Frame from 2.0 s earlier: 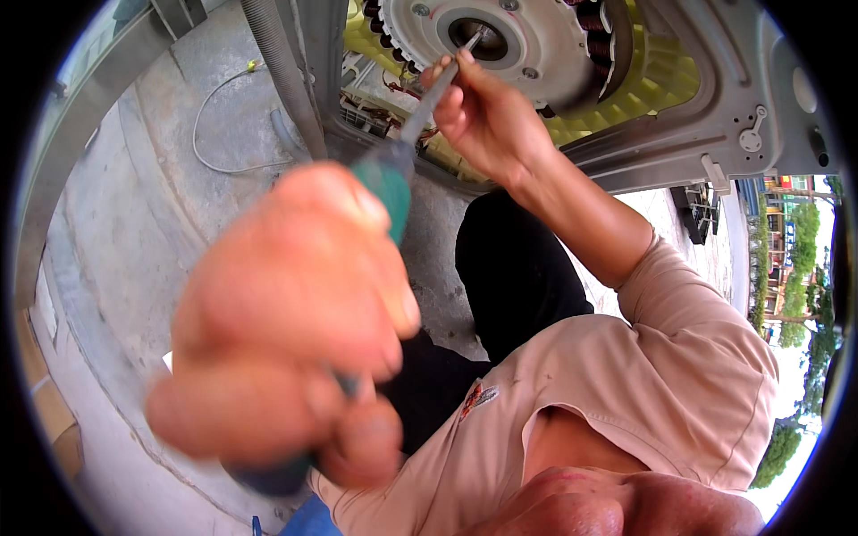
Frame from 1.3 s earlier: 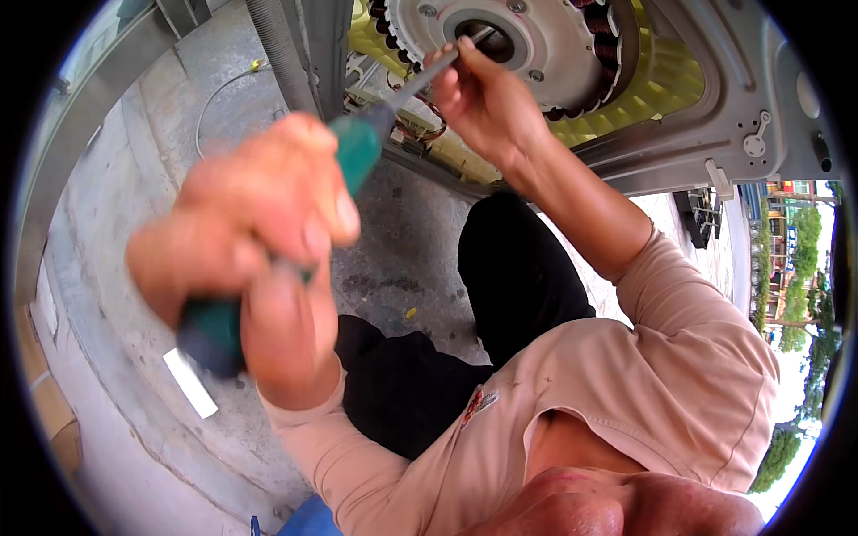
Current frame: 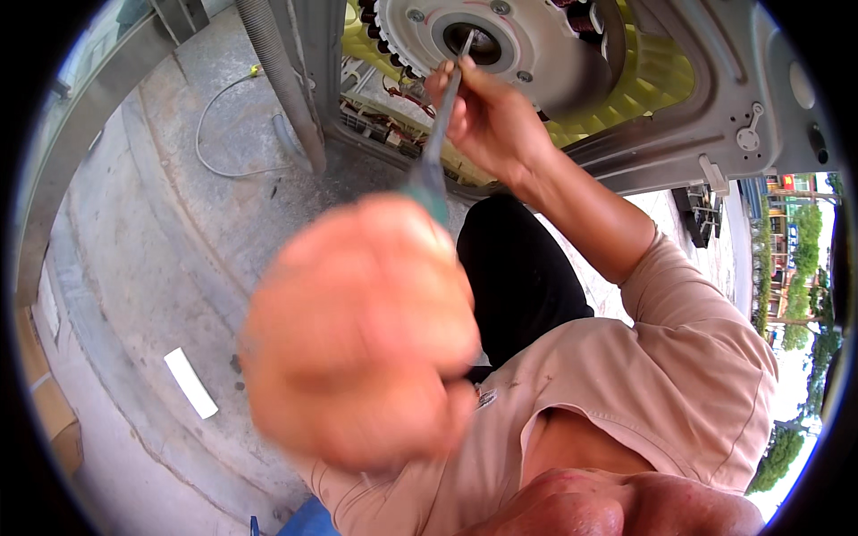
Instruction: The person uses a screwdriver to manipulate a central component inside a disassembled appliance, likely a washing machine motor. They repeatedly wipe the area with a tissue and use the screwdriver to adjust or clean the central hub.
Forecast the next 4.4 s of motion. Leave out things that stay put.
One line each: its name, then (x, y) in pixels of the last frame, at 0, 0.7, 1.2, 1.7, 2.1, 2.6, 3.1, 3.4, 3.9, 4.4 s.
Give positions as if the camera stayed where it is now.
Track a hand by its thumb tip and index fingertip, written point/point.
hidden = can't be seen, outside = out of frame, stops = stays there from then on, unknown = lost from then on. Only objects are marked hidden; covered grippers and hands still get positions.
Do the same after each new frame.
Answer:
green-handled long screwdriver: (426, 177) (402, 175) (411, 166) (417, 206) (393, 163) (443, 227) (441, 245) (433, 257) (465, 223) (473, 191)
left hand: (468, 383)/(427, 376) (457, 404)/(419, 395) (461, 396)/(423, 379) (440, 432)/(386, 404) (459, 396)/(406, 363) (509, 408)/(465, 393) (475, 400)/(449, 412) (476, 431)/(448, 433) (512, 373)/(494, 392) (518, 345)/(502, 364)
right hand: (468, 58)/(454, 72) (463, 59)/(443, 74) (468, 59)/(451, 74) (463, 62)/(445, 83) (462, 57)/(443, 70) (472, 68)/(450, 85) (467, 77)/(445, 94) (473, 78)/(452, 97) (476, 76)/(456, 93) (481, 64)/(462, 80)

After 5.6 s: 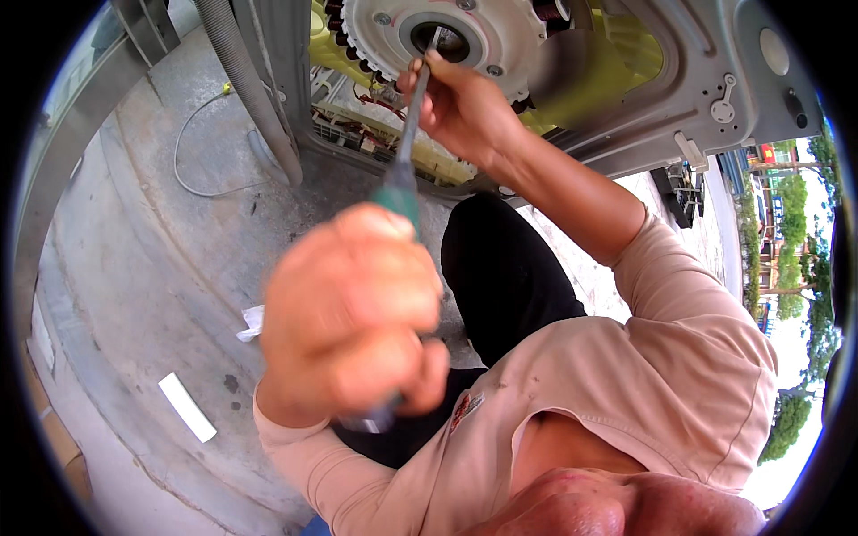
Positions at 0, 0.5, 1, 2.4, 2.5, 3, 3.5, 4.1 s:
green-handled long screwdriver: (399, 177) (278, 127) (271, 144) (245, 114) (213, 131) (253, 93) (247, 92) (238, 115)
left hand: (453, 350)/(421, 361) (129, 240)/(142, 206) (115, 269)/(122, 245) (104, 208)/(115, 183) (90, 220)/(100, 193) (127, 163)/(138, 145) (124, 164)/(142, 142) (136, 178)/(147, 162)
right hand: (437, 59)/(419, 74) (409, 45)/(391, 63) (409, 52)/(389, 68) (390, 46)/(370, 57) (380, 47)/(361, 59) (399, 41)/(381, 49) (391, 39)/(374, 49) (387, 43)/(369, 57)

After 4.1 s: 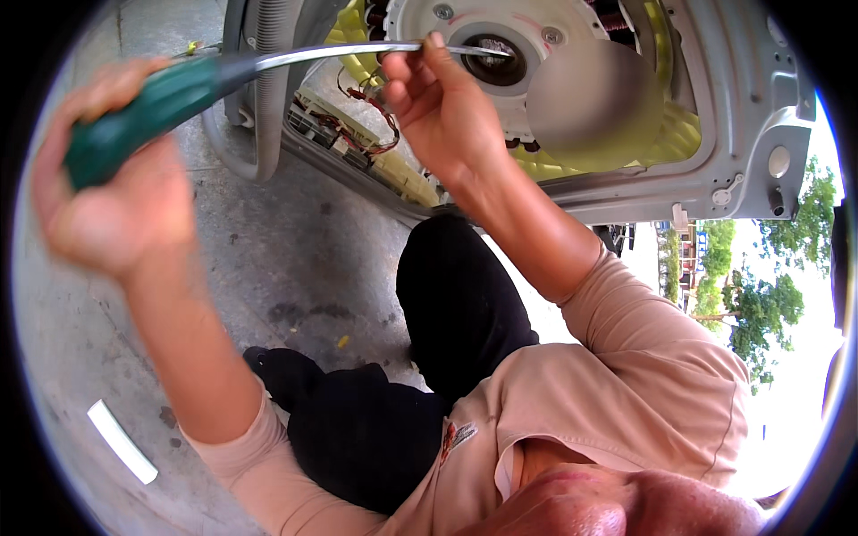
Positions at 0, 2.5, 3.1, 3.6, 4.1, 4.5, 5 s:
green-handled long screwdriver: (239, 68) (207, 46) (696, 226) (716, 215) (761, 197) (709, 412) (626, 310)
right hand: (443, 38)/(417, 48) (498, 37)/(480, 40) (556, 78)/(558, 73) (561, 71)/(566, 69) (512, 69)/(515, 66) (503, 105)/(494, 113) (545, 97)/(537, 100)

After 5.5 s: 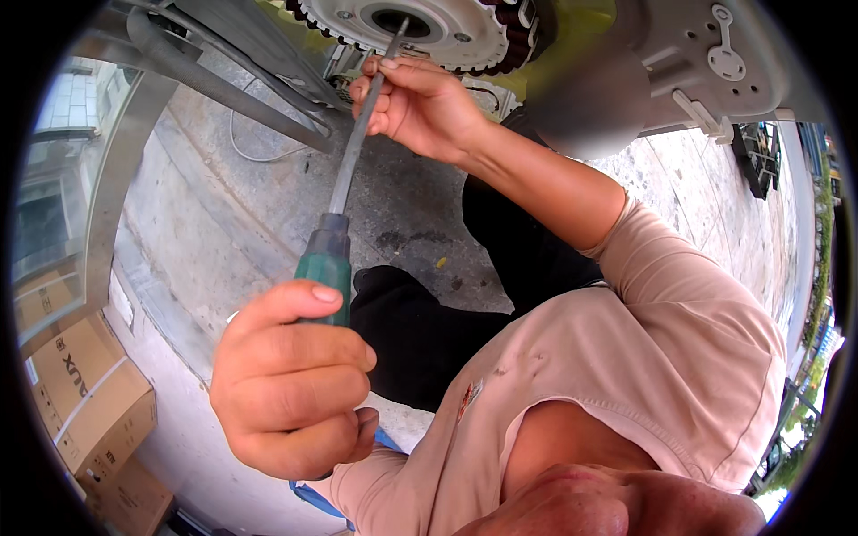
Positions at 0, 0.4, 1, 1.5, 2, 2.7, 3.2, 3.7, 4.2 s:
green-handled long screwdriver: (332, 228) (330, 224) (311, 214) (209, 91) (157, 86) (239, 93) (222, 118) (238, 130) (204, 161)
left hand: (369, 399)/(342, 415) (372, 390)/(342, 408) (353, 397)/(317, 411) unknown
right hand: (385, 61)/(370, 72) (378, 63)/(362, 76) (369, 54)/(350, 69) (360, 18)/(346, 21) (344, 13)/(327, 19) (383, 20)/(369, 20) (369, 28)/(347, 33) (379, 30)/(357, 33) (335, 50)/(316, 72)

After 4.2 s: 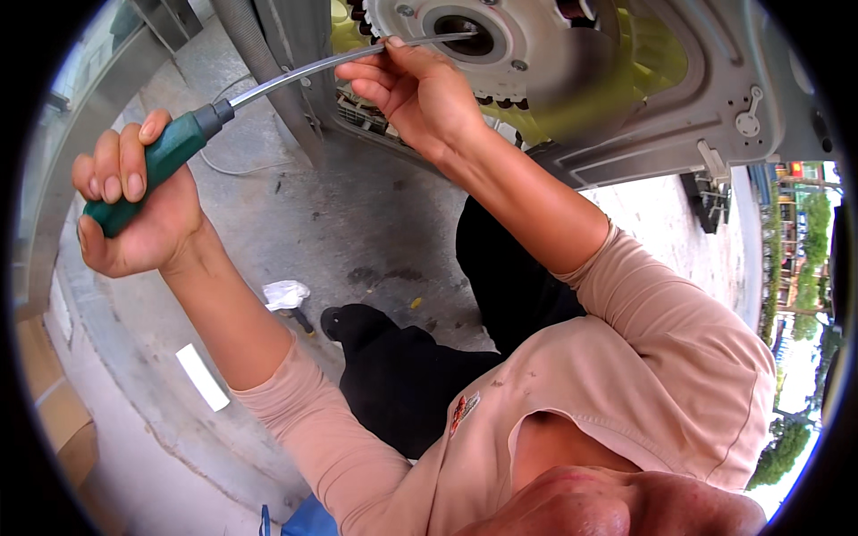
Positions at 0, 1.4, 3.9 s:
green-handled long screwdriver: (216, 114) (223, 134) (187, 226)
left hand: (81, 243)/(93, 209) (113, 219)/(121, 205) (118, 341)/(120, 326)
right hand: (402, 37)/(373, 54) (383, 47)/(361, 68) (371, 64)/(343, 80)

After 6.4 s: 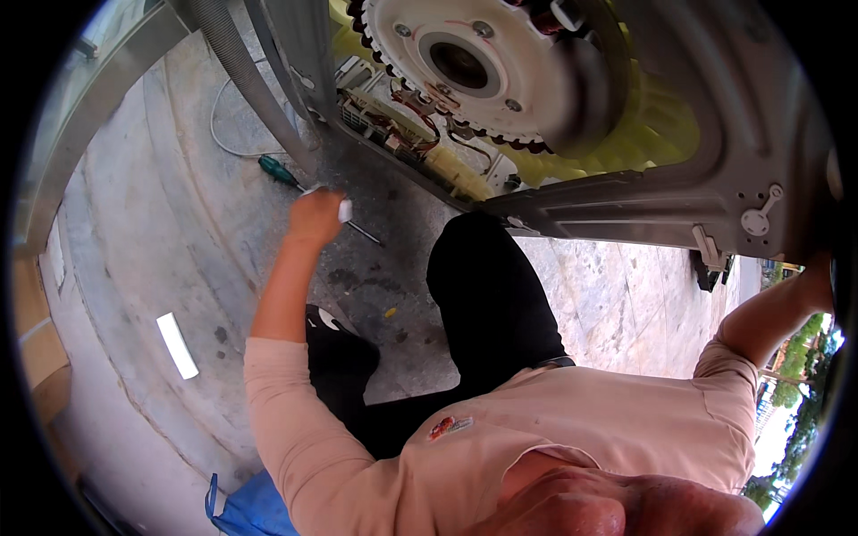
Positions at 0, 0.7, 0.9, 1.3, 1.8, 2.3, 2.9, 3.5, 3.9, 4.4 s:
crumpled white tissue: (341, 208) (448, 76) (404, 138) (395, 94) (406, 104) (410, 126) (423, 138) (431, 136) (496, 56) hidden
left hand: (347, 206)/(353, 195) (474, 100)/(469, 73) (383, 123)/(389, 107) (405, 116)/(401, 98) (393, 116)/(389, 97) (397, 128)/(398, 111) (408, 142)/(415, 122) (411, 140)/(418, 119) (463, 101)/(475, 80) (477, 88)/(485, 87)

